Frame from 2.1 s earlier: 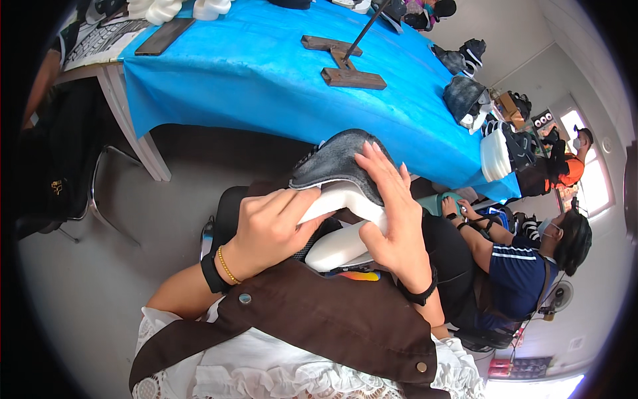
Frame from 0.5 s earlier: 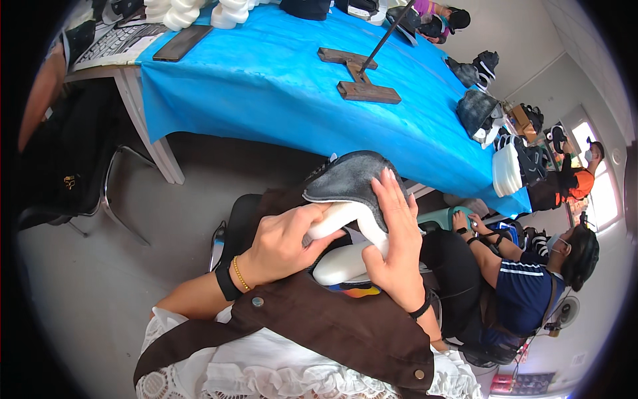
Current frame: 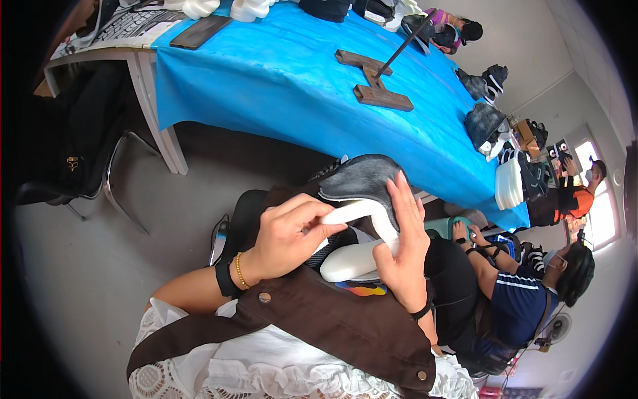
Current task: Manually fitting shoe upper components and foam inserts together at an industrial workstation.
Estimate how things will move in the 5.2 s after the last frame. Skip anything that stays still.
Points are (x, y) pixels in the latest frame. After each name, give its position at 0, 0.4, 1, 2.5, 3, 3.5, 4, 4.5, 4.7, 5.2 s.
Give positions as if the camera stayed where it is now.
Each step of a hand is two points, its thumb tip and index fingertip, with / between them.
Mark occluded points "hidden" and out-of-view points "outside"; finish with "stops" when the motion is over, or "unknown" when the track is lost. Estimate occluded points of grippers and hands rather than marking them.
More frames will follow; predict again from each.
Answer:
grey and black shoe upper: (364, 183) (364, 181) (359, 179) (380, 193) (375, 182) (372, 210) (366, 205) (367, 217) stops
white foam collar insert: (365, 210) (367, 206) (358, 198) (335, 182) (339, 170) (325, 192) (319, 188) (326, 216) stops
left hand: (336, 221)/(331, 208) (335, 205)/(330, 197) (328, 196)/(327, 172) (325, 168)/(325, 166) (312, 168)/(295, 111) (340, 200)/(350, 198) (331, 193)/(347, 184) (330, 192)/(334, 194) (337, 198)/(353, 191) (330, 200)/(335, 203)

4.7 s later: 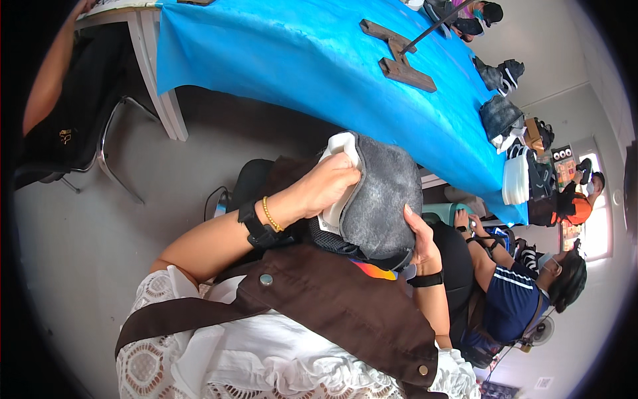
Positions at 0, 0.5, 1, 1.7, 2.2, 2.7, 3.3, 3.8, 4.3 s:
grey and black shoe upper: (381, 199) (382, 204) (384, 203) (375, 204) (382, 208) (378, 208) (387, 209) (404, 193) (416, 170)
white foam collar insert: (343, 195) (347, 192) (346, 198) (342, 187) (353, 187) (345, 192) (356, 190) (369, 174) (368, 157)
left hand: (355, 176)/(371, 169) (349, 178)/(355, 181) (369, 158)/(363, 183) (324, 209)/(351, 194) (351, 217)/(348, 207) (333, 226)/(352, 208) (354, 231)/(353, 214) (374, 202)/(384, 186) (381, 215)/(352, 199)
right hand: (405, 203)/(384, 195) (404, 209)/(385, 200) (405, 209)/(384, 199) (401, 204)/(380, 198) (406, 209)/(383, 201) (403, 209)/(383, 199) (407, 215)/(390, 206) (415, 221)/(446, 203) (412, 247)/(423, 221)

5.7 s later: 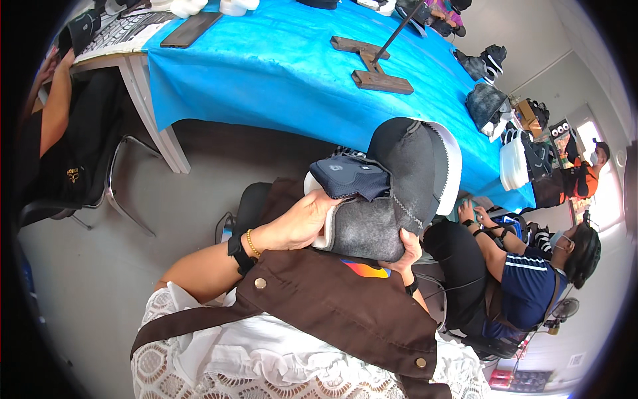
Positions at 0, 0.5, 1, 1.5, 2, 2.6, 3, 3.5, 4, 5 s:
white foam collar insert: (325, 229) (320, 238) (318, 235) (324, 225) (324, 228) (335, 204) (325, 226) (331, 220) (328, 232) (329, 227)
left hand: (343, 190)/(359, 184) (338, 205)/(353, 186) (341, 211)/(354, 193) (338, 191)/(353, 193) (340, 194)/(350, 196) (355, 220)/(360, 196) (340, 193)/(356, 189) (336, 190)/(352, 192) (345, 211)/(334, 217) (336, 208)/(334, 209)
right hand: (403, 229)/(393, 205) (397, 237)/(392, 202) (390, 241)/(383, 207) (400, 222)/(393, 201) (396, 212)/(385, 205) (400, 211)/(388, 200) (402, 212)/(383, 203) (396, 222)/(380, 209) (398, 214)/(389, 203) (397, 214)/(387, 201)

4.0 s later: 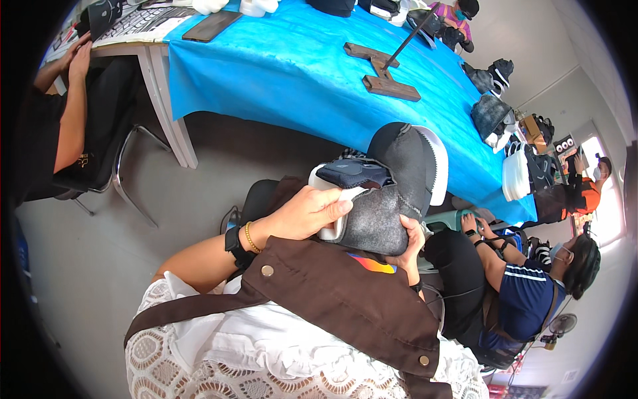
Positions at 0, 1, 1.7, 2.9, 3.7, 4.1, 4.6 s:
grey and black shoe upper: (391, 194) (390, 193) (396, 194) (415, 167) (382, 172) (358, 192) (337, 206)
white foam collar insert: (334, 225) (335, 222) (333, 199) (364, 175) (319, 155) (311, 166) (310, 185)
left hand: (351, 205)/(340, 213) (342, 204)/(340, 205) (351, 194)/(344, 205) (396, 142)/(390, 144) (356, 207)/(366, 189) (340, 218)/(349, 205) (328, 179)/(331, 178)
right hand: (401, 215)/(393, 205) (399, 216)/(391, 203) (398, 219)/(395, 205) (418, 189)/(434, 219) (370, 195)/(379, 151) (392, 193)/(381, 172) (359, 193)/(352, 190)

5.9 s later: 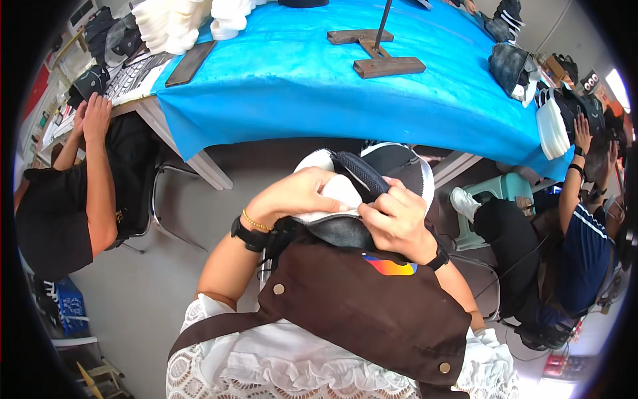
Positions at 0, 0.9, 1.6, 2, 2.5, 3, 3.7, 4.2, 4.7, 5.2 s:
grey and black shoe upper: (361, 199) (353, 211) (362, 208) (359, 206) (358, 205) (357, 207) (361, 205) (355, 206) stops
white foam collar insert: (335, 194) (338, 186) (330, 203) (326, 196) (330, 195) (333, 193) (334, 192) (333, 185) (338, 183) (335, 174)
left hand: (346, 201)/(346, 193) (338, 197)/(355, 186) (344, 181)/(357, 193) (345, 186)/(362, 185) (345, 191)/(360, 193) (343, 184)/(358, 188) (351, 226)/(361, 203) (335, 167)/(324, 182) (337, 166)/(324, 175) (350, 181)/(341, 182)
right hand: (368, 209)/(361, 205) (359, 196)/(367, 196) (361, 205)/(365, 199) (357, 204)/(363, 201) (361, 197)/(368, 197) (361, 199)/(367, 197) (361, 192)/(369, 196) (361, 191)/(369, 193) (365, 193)/(373, 195) (366, 184)/(374, 192)

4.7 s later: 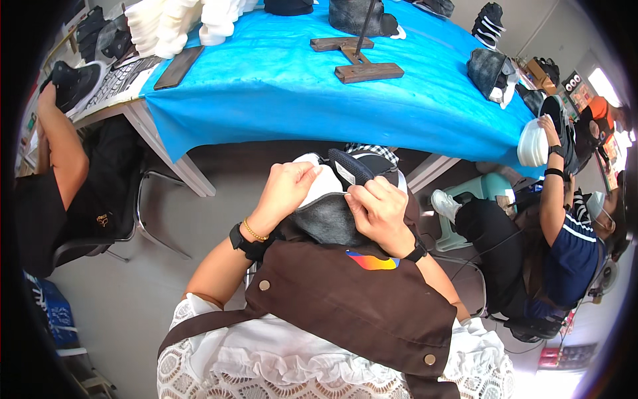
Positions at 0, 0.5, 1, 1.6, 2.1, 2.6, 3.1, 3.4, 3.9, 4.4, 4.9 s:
grey and black shoe upper: (339, 204) (338, 204) (344, 205) (389, 180) (377, 181) (384, 182) (384, 185) (383, 187) (388, 181) (359, 174) (348, 114)
white foam collar insert: (321, 184) (318, 174) (322, 181) (315, 159) (309, 158) hidden hidden hidden hidden (302, 224) (317, 194)
left hand: (320, 167)/(308, 176) (333, 180)/(324, 182) (340, 205)/(323, 179) (335, 208)/(334, 193) (296, 217)/(297, 188) (286, 201)/(290, 182) (290, 207)/(306, 177) (292, 204)/(307, 174) (286, 182)/(292, 148) (323, 184)/(312, 153) (300, 171)/(309, 139)
right hand: (348, 192)/(355, 193) (348, 183)/(356, 190) (356, 181)/(360, 186) (313, 199)/(326, 185) (303, 219)/(315, 204) (313, 185)/(309, 175) (306, 175)/(319, 185) (288, 207)/(310, 203) (296, 228)/(299, 220) (332, 245)/(346, 241) (341, 223)/(337, 213)

